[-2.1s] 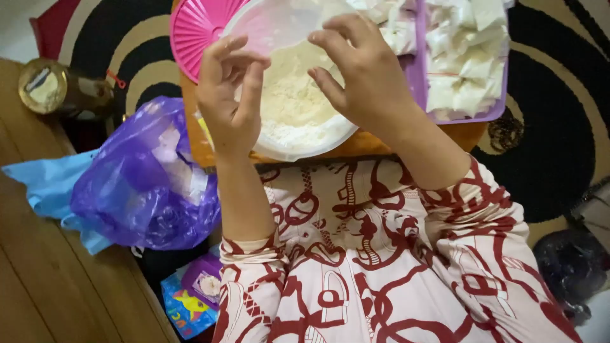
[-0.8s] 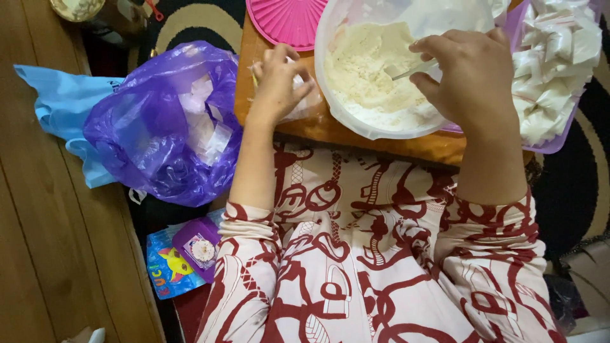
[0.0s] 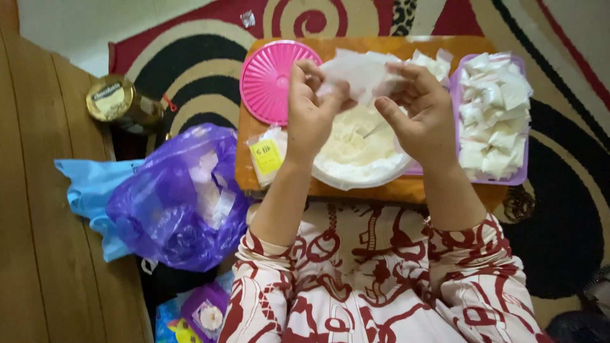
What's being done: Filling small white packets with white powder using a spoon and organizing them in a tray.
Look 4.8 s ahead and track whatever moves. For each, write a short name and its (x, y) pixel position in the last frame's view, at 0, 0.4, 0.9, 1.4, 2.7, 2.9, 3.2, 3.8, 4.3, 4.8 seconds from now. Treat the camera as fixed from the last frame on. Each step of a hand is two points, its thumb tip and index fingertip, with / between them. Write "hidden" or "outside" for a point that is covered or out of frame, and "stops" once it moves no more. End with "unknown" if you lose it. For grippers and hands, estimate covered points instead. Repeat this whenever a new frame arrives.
small clear zip bag: (357, 76) (378, 96) (367, 118) (371, 111) (371, 114) (371, 114) (368, 113) (367, 117) (366, 110) (369, 110)
left hand: (345, 80)/(323, 78) (375, 143)/(380, 81) (384, 135)/(372, 95) (383, 128)/(365, 96) (383, 130)/(364, 102) (381, 128)/(365, 102) (381, 129)/(365, 103) (378, 132)/(366, 106) (378, 123)/(362, 98) (383, 129)/(367, 100)
right hand: (376, 99)/(388, 69) (378, 114)/(393, 71) (376, 115)/(382, 85) (421, 92)/(393, 94) (407, 108)/(378, 115) (405, 109)/(376, 116) (401, 109)/(372, 119) (372, 123)/(363, 126) (398, 107)/(368, 119) (396, 115)/(361, 117)

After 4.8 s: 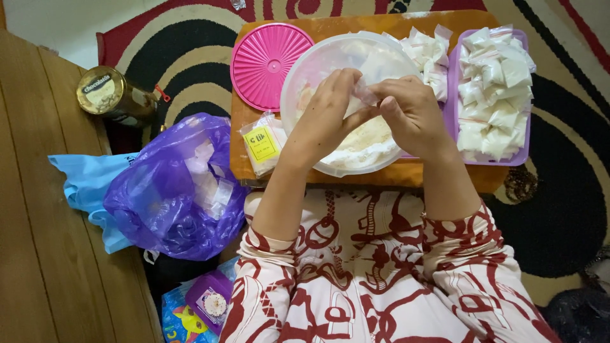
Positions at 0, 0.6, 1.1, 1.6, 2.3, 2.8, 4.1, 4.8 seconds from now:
small clear zip bag: (363, 93) (361, 88) (331, 88) (329, 90) (330, 89) (344, 92) (359, 95) (315, 83)
long metal spoon: hidden hidden (372, 113) (372, 105) (373, 92) (428, 71) (427, 65) (416, 72)
left hand: (378, 113)/(360, 83) (372, 101)/(360, 76) (343, 107)/(334, 82) (344, 101)/(334, 77) (342, 100)/(333, 78) (361, 100)/(344, 79) (368, 113)/(353, 93) (332, 92)/(319, 70)
right hand: (391, 97)/(355, 101) (399, 87)/(365, 85) (395, 114)/(396, 117) (368, 118)/(362, 116) (391, 73)/(386, 75) (469, 42)/(465, 42) (483, 20)/(480, 49) (474, 49)/(465, 50)

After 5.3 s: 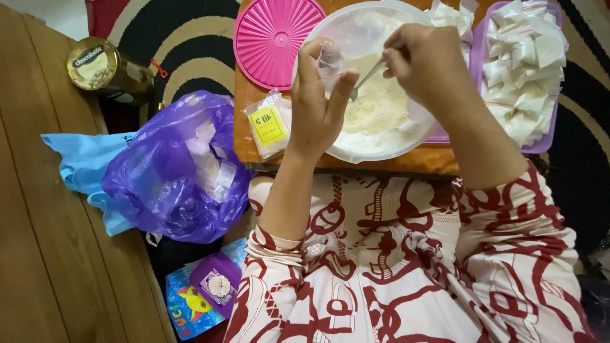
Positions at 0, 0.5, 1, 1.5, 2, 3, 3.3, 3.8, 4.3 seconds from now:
small clear zip bag: (330, 61) (360, 71) (367, 77) (366, 72) (342, 64) (357, 66) (365, 71) stops
long metal spoon: (374, 71) (454, 37) (461, 33) (419, 78) (438, 51) (455, 52) (464, 49) (474, 42) (424, 84)
left hand: (353, 75)/(336, 51) (378, 81)/(358, 57) (383, 88)/(363, 69) (384, 85)/(366, 72) (355, 69)/(351, 50) (376, 80)/(356, 45) (383, 85)/(362, 51) (384, 95)/(367, 62) (385, 89)/(370, 65)
right hand: (386, 55)/(383, 55) outside/(505, 9) outside (444, 72)/(451, 70) (471, 29)/(467, 38) (506, 21)/(501, 25) (521, 13)/(517, 21) (566, 1)/outside (448, 80)/(459, 84)

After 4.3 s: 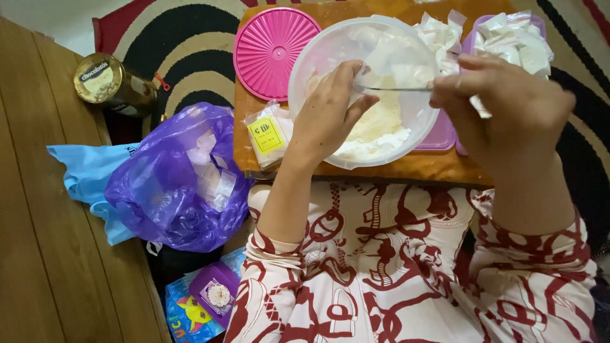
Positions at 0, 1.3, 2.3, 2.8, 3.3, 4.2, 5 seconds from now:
small clear zip bag: (359, 82) (341, 72) (358, 84) (353, 84) (319, 78) (343, 77) (355, 89)
long metal spoon: (412, 90) (398, 68) (451, 49) (408, 85) (431, 51) (417, 64) (451, 53)
left hand: (377, 96)/(362, 74) (357, 83)/(343, 53) (375, 100)/(358, 66) (371, 94)/(360, 64) (331, 79)/(320, 46) (360, 86)/(331, 37) (372, 104)/(356, 46)
right hand: (434, 86)/(443, 89) (432, 47)/(425, 47) (532, 12)/(534, 13) (436, 79)/(439, 75) (477, 38)/(476, 38) (455, 40)/(451, 42) (524, 22)/(523, 19)

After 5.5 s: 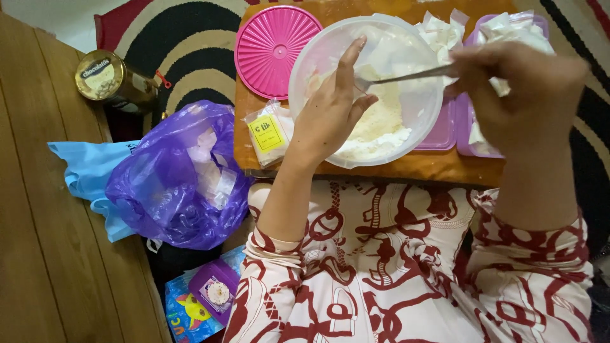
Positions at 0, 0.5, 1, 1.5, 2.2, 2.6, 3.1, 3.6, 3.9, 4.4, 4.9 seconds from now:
small clear zip bag: (359, 84) (342, 72) (327, 65) (327, 72) (352, 83) (355, 86) (356, 86) (336, 75) (313, 74) (322, 75) (350, 82)
long metal spoon: (419, 74) (447, 64) (366, 73) (396, 65) (449, 56) (455, 46) (419, 83) (452, 53) (375, 73) (373, 70) (452, 37)
left hand: (374, 99)/(360, 42) (356, 78)/(338, 38) (340, 82)/(317, 34) (344, 82)/(335, 63) (373, 95)/(352, 80) (378, 98)/(353, 82) (378, 98)/(355, 81) (352, 84)/(348, 76) (330, 80)/(325, 69) (344, 83)/(330, 64) (372, 90)/(346, 87)
right hand: (458, 54)/(457, 54) (541, 79)/(527, 105) (378, 61)/(372, 59) (436, 44)/(425, 43) (507, 25)/(500, 29) (557, 7)/(550, 4) (462, 66)/(462, 70) (546, 77)/(538, 70) (389, 70)/(383, 59) (387, 60)/(384, 53) (536, 5)/(533, 4)

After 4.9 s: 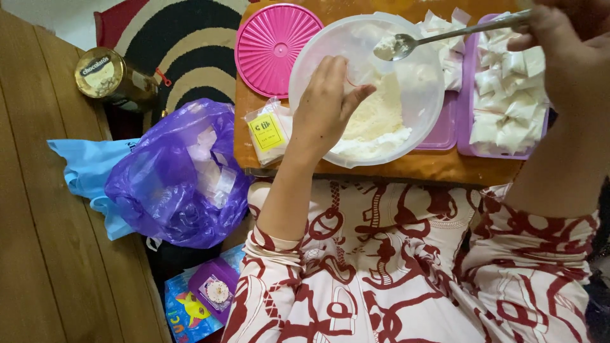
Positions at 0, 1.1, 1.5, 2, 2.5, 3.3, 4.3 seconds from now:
small clear zip bag: (353, 78) (351, 76) (343, 71) (344, 68) (351, 75) (360, 81) (353, 77)
long metal spoon: (456, 33) (456, 57) (376, 66) (395, 67) (450, 68) (464, 48) (458, 55)
left hand: (374, 86)/(348, 84) (369, 84)/(354, 73) (360, 74)/(347, 66) (364, 77)/(346, 58) (373, 83)/(353, 67) (377, 92)/(357, 73) (375, 88)/(353, 67)
right hand: (541, 1)/(538, 1) (554, 80)/(539, 101) (392, 66)/(383, 54) (406, 60)/(402, 55) (503, 44)/(489, 42) (549, 16)/(542, 13) (536, 93)/(529, 94)

